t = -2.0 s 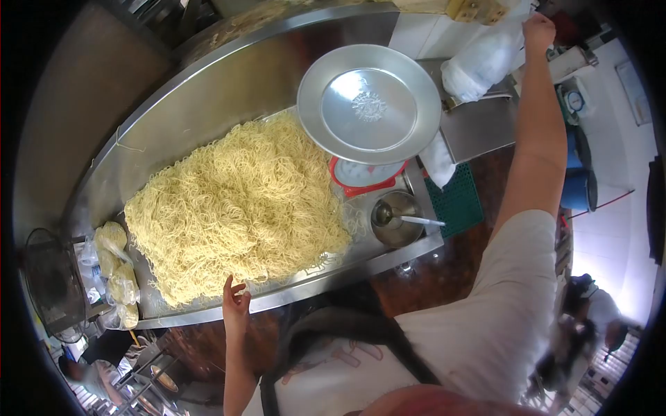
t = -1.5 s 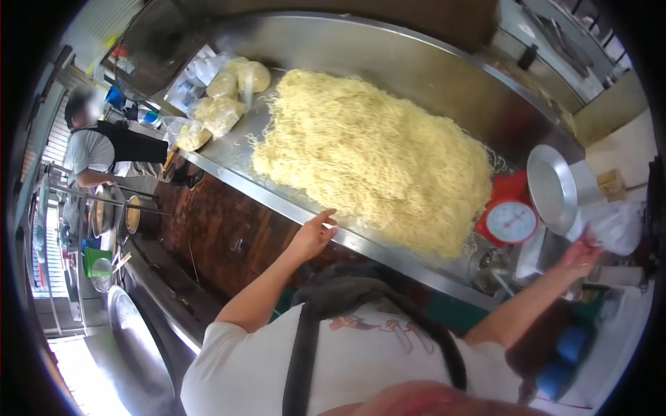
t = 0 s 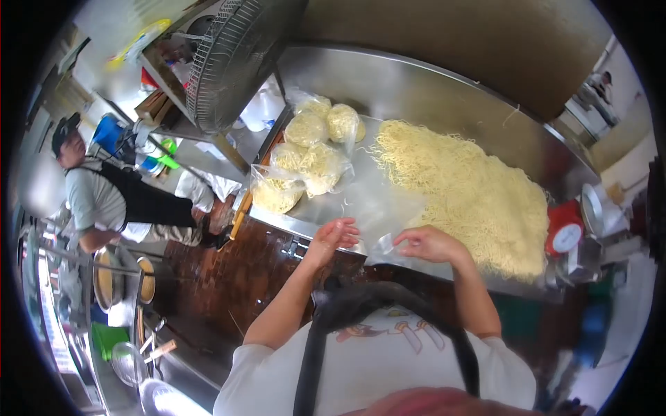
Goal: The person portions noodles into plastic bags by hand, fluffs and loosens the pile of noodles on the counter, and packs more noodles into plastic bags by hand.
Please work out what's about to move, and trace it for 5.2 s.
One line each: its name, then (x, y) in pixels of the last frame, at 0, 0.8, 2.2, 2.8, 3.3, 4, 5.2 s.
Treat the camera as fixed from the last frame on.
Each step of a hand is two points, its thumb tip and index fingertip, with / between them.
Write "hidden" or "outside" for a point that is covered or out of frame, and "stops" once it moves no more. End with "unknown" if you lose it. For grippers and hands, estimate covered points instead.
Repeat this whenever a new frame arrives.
clear plastic bag: (383, 216) (332, 251) (313, 223) (307, 232) stops
left hand: (357, 195)/(369, 199) (317, 228)/(326, 232) (284, 221)/(286, 217) (286, 220)/(289, 216) (288, 224)/(293, 216) stops
right hand: (438, 222)/(435, 216) (344, 232)/(343, 223) (344, 240)/(342, 222) (289, 259)/(282, 217) (289, 262)/(283, 221) (289, 263)/(282, 222) (282, 255)/(271, 228)

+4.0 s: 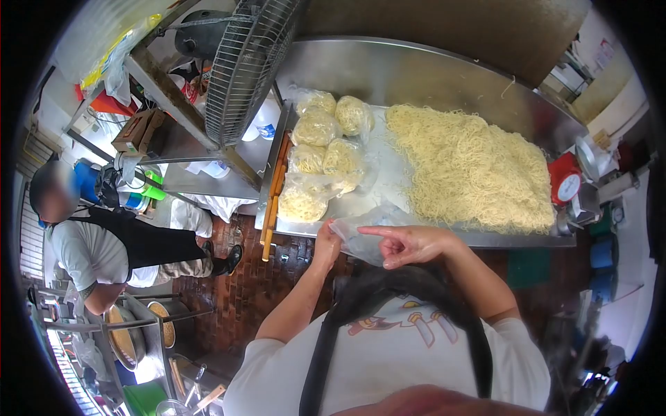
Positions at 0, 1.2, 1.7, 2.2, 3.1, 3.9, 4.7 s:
clear plastic bag: (366, 235) (366, 236) (367, 236) (368, 236) (380, 236) (400, 220) (418, 218)
left hand: (343, 229)/(346, 224) (340, 234)/(342, 224) (341, 236)/(345, 226) (341, 234)/(344, 224) (349, 231)/(352, 229) (364, 223)/(363, 220) (388, 218)/(385, 217)
right hand: (386, 269)/(361, 229) (375, 264)/(348, 238) (388, 260)/(366, 235) (390, 260)/(368, 236) (417, 197)/(408, 186) (421, 180)/(413, 163) (428, 153)/(428, 144)

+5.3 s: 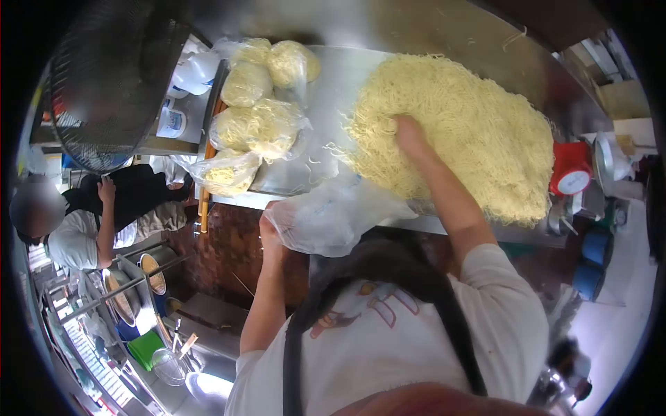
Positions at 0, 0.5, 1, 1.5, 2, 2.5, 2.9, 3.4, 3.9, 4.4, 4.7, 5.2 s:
clear plastic bag: (335, 215) (318, 221) (303, 227) (301, 224) (300, 233) (303, 231) (301, 232) (302, 229) (298, 233) (303, 231) (301, 235) (301, 236)
large pile of yellow noodles: (458, 139) (453, 143) (451, 148) (451, 146) (449, 153) (449, 151) (448, 151) (450, 151) (450, 151) (452, 151) (449, 157) (452, 153)
left hand: (289, 213)/(288, 206) (275, 220)/(272, 214) (260, 231)/(260, 220) (258, 227)/(257, 217) (259, 233)/(257, 224) (261, 234)/(260, 224) (261, 235)/(259, 226) (261, 231)/(260, 223) (258, 236)/(258, 231) (262, 236)/(261, 226) (260, 239)/(259, 232) (261, 239)/(260, 233)
right hand: (398, 127)/(397, 116) (388, 149)/(388, 139) (394, 172)/(392, 156) (399, 176)/(402, 164) (396, 177)/(399, 170) (400, 166)/(399, 163) (400, 167)/(401, 155) (398, 166)/(396, 158) (399, 166)/(396, 152) (399, 160)/(396, 147) (396, 167)/(392, 153) (391, 170)/(392, 160)

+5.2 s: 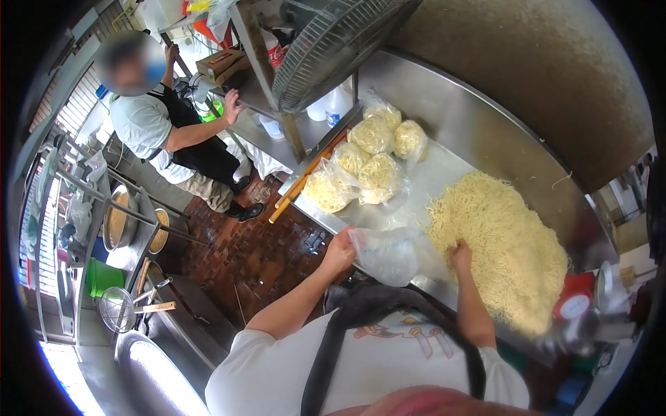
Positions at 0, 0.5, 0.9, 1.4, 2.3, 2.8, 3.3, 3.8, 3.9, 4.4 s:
right hand: (454, 249)/(457, 242) (452, 244)/(454, 241) (467, 228)/(469, 226) (479, 222)/(482, 203) (462, 236)/(465, 228) (463, 236)/(467, 223) (466, 231)/(469, 225) (471, 225)/(472, 222) (471, 226)/(472, 220) (476, 222)/(476, 224)

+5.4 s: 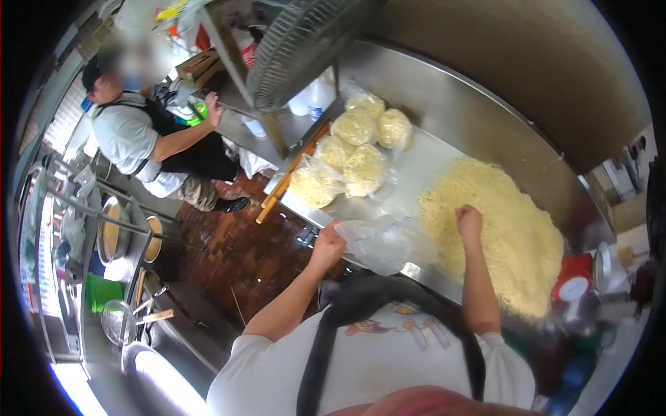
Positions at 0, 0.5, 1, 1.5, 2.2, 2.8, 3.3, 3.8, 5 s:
right hand: (464, 215)/(464, 213) (449, 225)/(451, 209) (451, 223)/(453, 212) (463, 209)/(463, 198) (464, 215)/(463, 205) (452, 221)/(456, 214) (458, 213)/(462, 214) (452, 222)/(459, 208) (453, 193)/(458, 179)

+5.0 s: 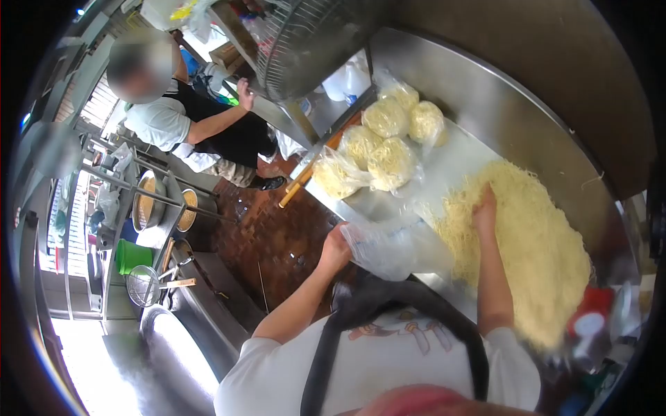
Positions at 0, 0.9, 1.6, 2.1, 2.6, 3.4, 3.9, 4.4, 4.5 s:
clear plastic bag: (395, 246) (401, 253) (379, 254) (367, 261) (385, 238) (545, 173) (443, 210) (438, 211) (438, 211)
large pile of yellow noodles: (515, 250) (514, 247) (517, 248) (521, 249) (518, 267) (518, 267) (518, 267) (522, 256) (522, 257)
handful of yellow noodles: hidden hidden hidden (453, 205) (550, 147) (509, 200) (441, 207) (435, 209) (434, 210)
left hand: (354, 237)/(356, 233) (361, 245)/(365, 239) (359, 235)/(358, 234) (356, 240)/(355, 237) (377, 209)/(376, 207) (495, 177)/(496, 169) (432, 227)/(429, 222) (422, 238)/(421, 231) (421, 238)/(420, 232)
right hand: (478, 200)/(485, 186) (467, 215)/(469, 189) (467, 215)/(476, 186) (460, 214)/(470, 198) (568, 141)/(564, 131) (505, 197)/(511, 184) (456, 215)/(455, 204) (465, 244)/(470, 222) (465, 244)/(470, 222)

